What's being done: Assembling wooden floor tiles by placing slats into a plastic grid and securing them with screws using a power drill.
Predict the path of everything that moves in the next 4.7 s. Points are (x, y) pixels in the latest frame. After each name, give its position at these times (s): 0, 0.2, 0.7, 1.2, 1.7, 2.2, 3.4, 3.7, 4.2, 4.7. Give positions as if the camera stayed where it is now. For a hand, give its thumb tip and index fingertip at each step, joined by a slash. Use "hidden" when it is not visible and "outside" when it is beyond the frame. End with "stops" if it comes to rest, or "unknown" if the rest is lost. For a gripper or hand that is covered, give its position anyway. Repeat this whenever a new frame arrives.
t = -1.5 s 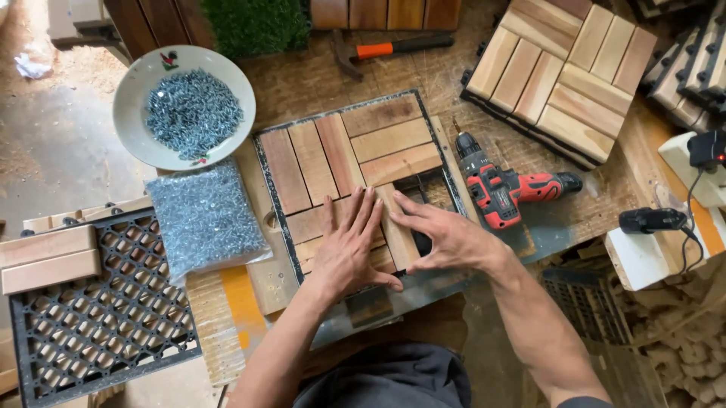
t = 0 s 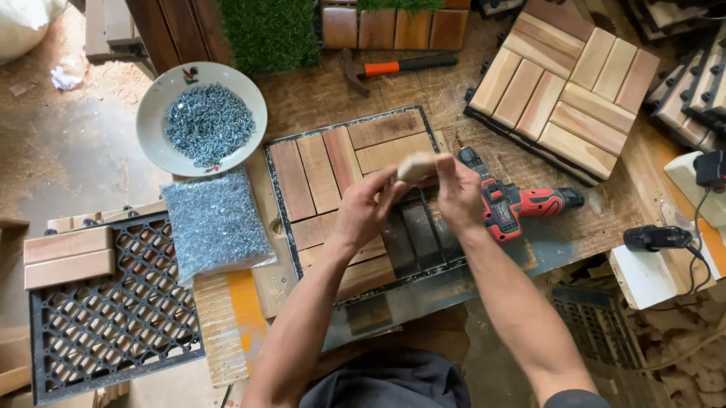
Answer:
light tan wooden slat: (417, 169) (384, 183) (388, 212) (401, 234) (399, 235) (397, 233) (397, 236) stops
left hand: (409, 185)/(405, 170) (377, 174)/(377, 164) (380, 201)/(379, 193) (386, 215)/(379, 180) (399, 226)/(381, 195) (366, 237)/(377, 194) (405, 251)/(383, 200) (405, 251)/(382, 202) (400, 259)/(359, 195) (152, 285)/(129, 279)
right hand: (443, 153)/(418, 169) (405, 186)/(398, 168) (406, 243)/(405, 216) (416, 271)/(421, 237) (403, 276)/(407, 245) (394, 283)/(413, 241) (409, 277)/(404, 256) (408, 274)/(403, 255) (404, 268)/(402, 239) (233, 286)/(220, 270)

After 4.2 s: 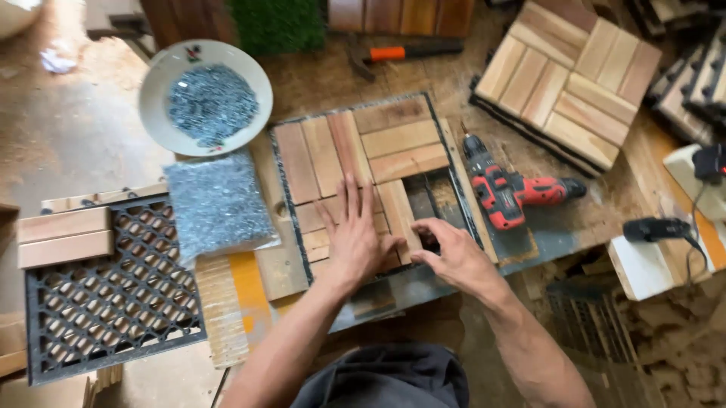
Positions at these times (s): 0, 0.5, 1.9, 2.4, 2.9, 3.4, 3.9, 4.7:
reddish wooden slat: (66, 249) (66, 249) (262, 219) (436, 216) (430, 217) stops
left hand: (407, 245)/(368, 181) (158, 263)/(135, 256) (229, 240)/(203, 217) (434, 185)/(426, 175) (442, 216)/(433, 173) (416, 273)/(409, 224) (75, 245)/(54, 239) (37, 235)/(14, 228)
right hand: (412, 254)/(410, 225) (241, 266)/(228, 249) (308, 231)/(302, 210) (441, 267)/(461, 231) (438, 256)/(446, 233) (440, 231)/(444, 203) (334, 191)/(334, 169) (65, 254)/(84, 208)

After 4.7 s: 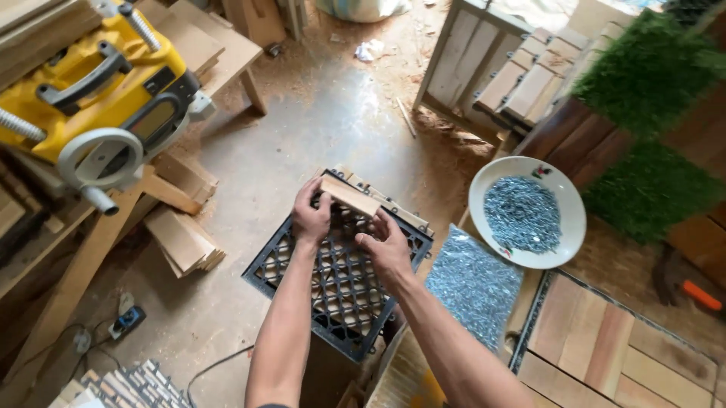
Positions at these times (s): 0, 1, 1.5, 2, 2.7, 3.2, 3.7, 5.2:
pale pinkish wooden slat: (349, 196) outside outside outside outside stops
left hand: (328, 193)/(321, 178) outside outside outside outside outside outside outside/(563, 399)
right hand: (354, 237)/(378, 209) outside outside outside outside (691, 383)/outside outside (563, 310)/(574, 280)

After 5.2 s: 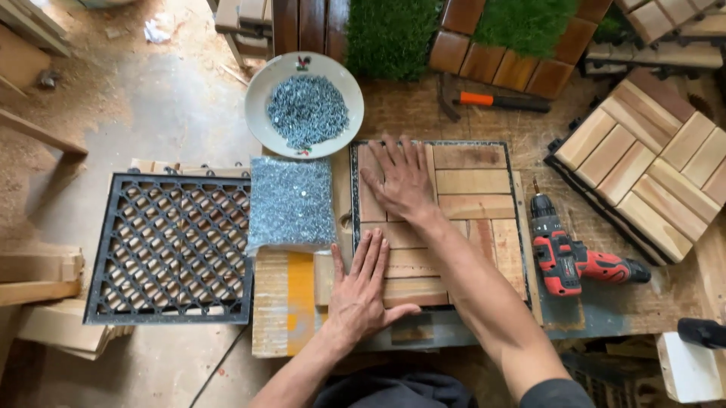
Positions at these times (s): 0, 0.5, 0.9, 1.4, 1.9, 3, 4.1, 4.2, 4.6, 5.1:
black plastic grid base: (175, 247) (175, 247) (175, 247) (175, 247) (175, 247) outside (463, 199) (450, 195) (427, 247) (418, 258)
left hand: (422, 311)/(385, 239) (423, 309)/(387, 237) (422, 314)/(388, 240) (443, 312)/(414, 248) (424, 325)/(405, 266) outside (351, 283)/(375, 235) (383, 270)/(365, 222) (326, 241)/(334, 221) (333, 233)/(336, 203)
right hand: (363, 171)/(371, 140) (439, 170)/(451, 141) (454, 182)/(484, 150) (413, 168)/(417, 141) (412, 245)/(426, 204) (352, 316)/(351, 263) (508, 329)/(513, 294) (472, 336)/(491, 305) (573, 356)/(574, 301) (524, 362)/(526, 322)

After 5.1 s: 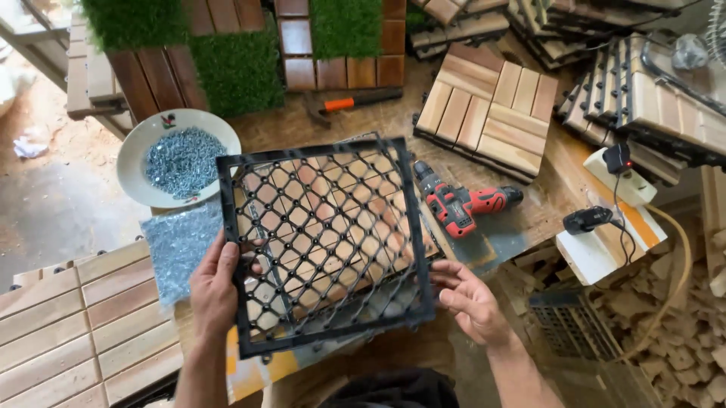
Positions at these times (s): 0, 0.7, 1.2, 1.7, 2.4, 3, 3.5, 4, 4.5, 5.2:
black plastic grid base: (323, 244) (346, 218) (343, 219) (340, 214) (336, 214) (337, 212) (341, 216) (347, 219) stops
left hand: (230, 247)/(227, 221) (312, 237)/(261, 198) (343, 310)/(288, 256) (344, 298)/(289, 257) (343, 300)/(284, 247) (364, 257)/(317, 212) (365, 251)/(316, 209) (327, 168)/(288, 150) (325, 169)/(286, 151) (324, 141)/(308, 154)
right hand: (444, 296)/(437, 263) (433, 252)/(446, 228) (427, 267)/(428, 234) (419, 262)/(419, 228) (416, 257)/(419, 233) (385, 186)/(396, 155) (348, 165)/(361, 132) (369, 130)/(371, 116) (374, 133)/(376, 132) (369, 129)/(368, 129)

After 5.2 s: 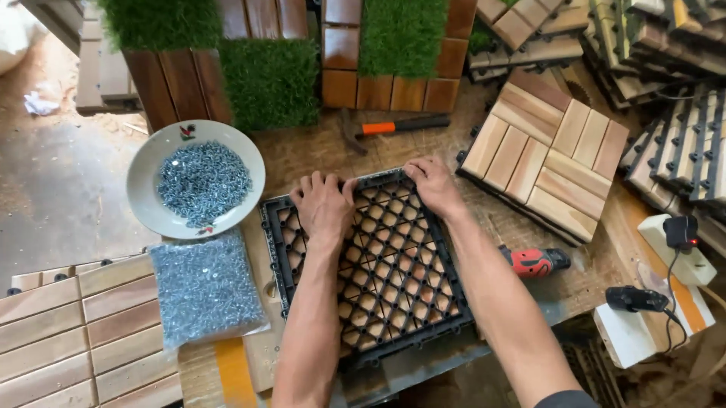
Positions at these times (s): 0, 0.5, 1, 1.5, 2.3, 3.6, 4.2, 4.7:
left hand: (356, 179)/(337, 188) (360, 176)/(344, 183) (356, 176)/(343, 183) (358, 176)/(344, 182) (409, 171)/(398, 172) (407, 164)/(401, 164) (376, 179)/(358, 180) (354, 229)/(296, 200)
right hand: (407, 168)/(406, 165) (408, 163)/(406, 163) (394, 95)/(406, 67) (388, 166)/(399, 137) (426, 199)/(427, 191) (415, 194)/(416, 173) (401, 173)/(411, 167) (401, 175)/(404, 172)

